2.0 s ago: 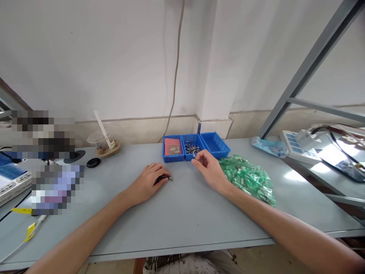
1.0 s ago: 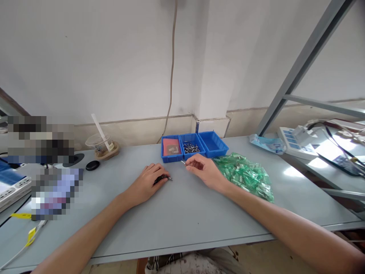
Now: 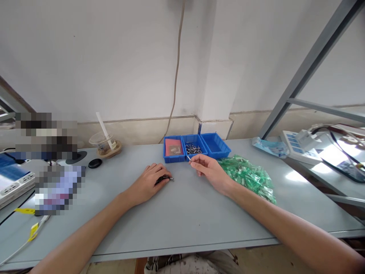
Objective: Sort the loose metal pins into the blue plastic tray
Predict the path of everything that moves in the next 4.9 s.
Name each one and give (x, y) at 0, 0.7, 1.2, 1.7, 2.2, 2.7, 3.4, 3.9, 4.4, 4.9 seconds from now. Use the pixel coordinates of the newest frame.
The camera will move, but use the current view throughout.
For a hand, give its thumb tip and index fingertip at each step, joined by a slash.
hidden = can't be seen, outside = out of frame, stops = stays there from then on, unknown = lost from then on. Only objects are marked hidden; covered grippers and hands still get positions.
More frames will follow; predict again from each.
metal pin: (189, 159) (187, 164) (191, 157) (198, 153) (189, 159) (193, 153) hidden hidden hidden hidden
metal pin: hidden hidden hidden hidden hidden hidden (174, 180) (174, 179) (177, 178) (182, 176)
right hand: (192, 163)/(191, 164) (191, 165)/(188, 169) (194, 159)/(193, 160) (199, 152)/(200, 162) (191, 162)/(194, 167) (195, 155)/(191, 155) (183, 187)/(176, 185) (184, 189)/(174, 182) (185, 189)/(179, 187) (187, 181)/(184, 182)

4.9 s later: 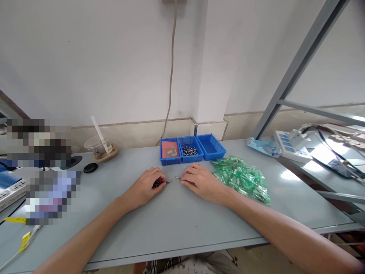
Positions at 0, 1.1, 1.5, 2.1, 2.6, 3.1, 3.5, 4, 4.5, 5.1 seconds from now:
metal pin: (178, 178) (183, 178) (183, 175) (185, 171) (185, 169) (185, 167) (191, 157) (191, 157) (192, 156) (190, 160)
right hand: (183, 182)/(181, 184) (188, 175)/(188, 178) (188, 173)/(188, 177) (189, 169)/(190, 173) (190, 169)/(190, 173) (191, 166)/(190, 170) (194, 159)/(190, 154) (191, 158)/(192, 161) (191, 158)/(192, 162) (189, 163)/(193, 164)

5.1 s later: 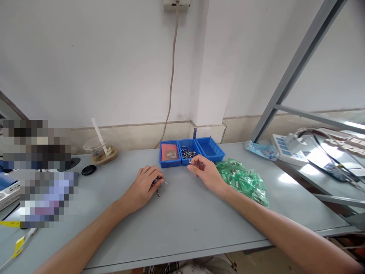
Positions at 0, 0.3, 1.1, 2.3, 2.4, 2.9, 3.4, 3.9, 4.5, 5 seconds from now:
left hand: (162, 178)/(162, 183) (162, 179)/(162, 182) (164, 181)/(163, 184) (163, 179)/(164, 181) (162, 178)/(164, 179) (161, 176)/(162, 177) (157, 170)/(158, 173) (156, 167)/(155, 170) stops

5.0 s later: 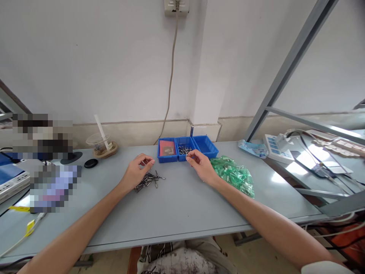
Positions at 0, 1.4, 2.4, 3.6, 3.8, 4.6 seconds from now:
right hand: (188, 158)/(188, 159) (187, 159)/(186, 158) (188, 160)/(187, 160) (187, 156)/(188, 157) (188, 154)/(191, 159) (171, 190)/(162, 175)

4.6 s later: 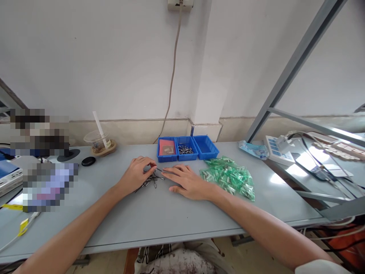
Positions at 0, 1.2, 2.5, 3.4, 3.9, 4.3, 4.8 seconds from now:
metal pin: (161, 170) (176, 173) (187, 156) (189, 155) (190, 152) stops
right hand: (170, 190)/(161, 175) (180, 173)/(175, 175) (188, 156)/(189, 160) (189, 156)/(188, 156) (190, 155)/(191, 157) stops

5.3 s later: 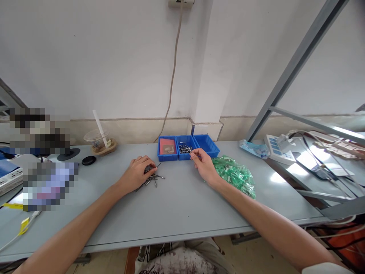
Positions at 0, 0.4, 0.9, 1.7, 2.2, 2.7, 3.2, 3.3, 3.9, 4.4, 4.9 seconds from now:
metal pin: (158, 165) (158, 166) (159, 166) (161, 168) (164, 171) (164, 173) (174, 168) (174, 167) (177, 168) stops
left hand: (157, 168)/(154, 170) (157, 169)/(154, 170) (159, 172)/(157, 170) (159, 173)/(163, 169) (160, 173)/(164, 172) (158, 170)/(159, 172) (162, 181)/(157, 172) (162, 182)/(157, 173) (148, 162)/(146, 166) (149, 171)/(147, 169) (157, 194)/(156, 165)
right hand: (191, 153)/(192, 156) (188, 156)/(191, 158) (192, 150)/(193, 158) (177, 176)/(171, 172) (177, 177)/(169, 176) (174, 181)/(166, 174) (179, 172)/(177, 173) (179, 171)/(178, 172) (182, 167)/(180, 167) stops

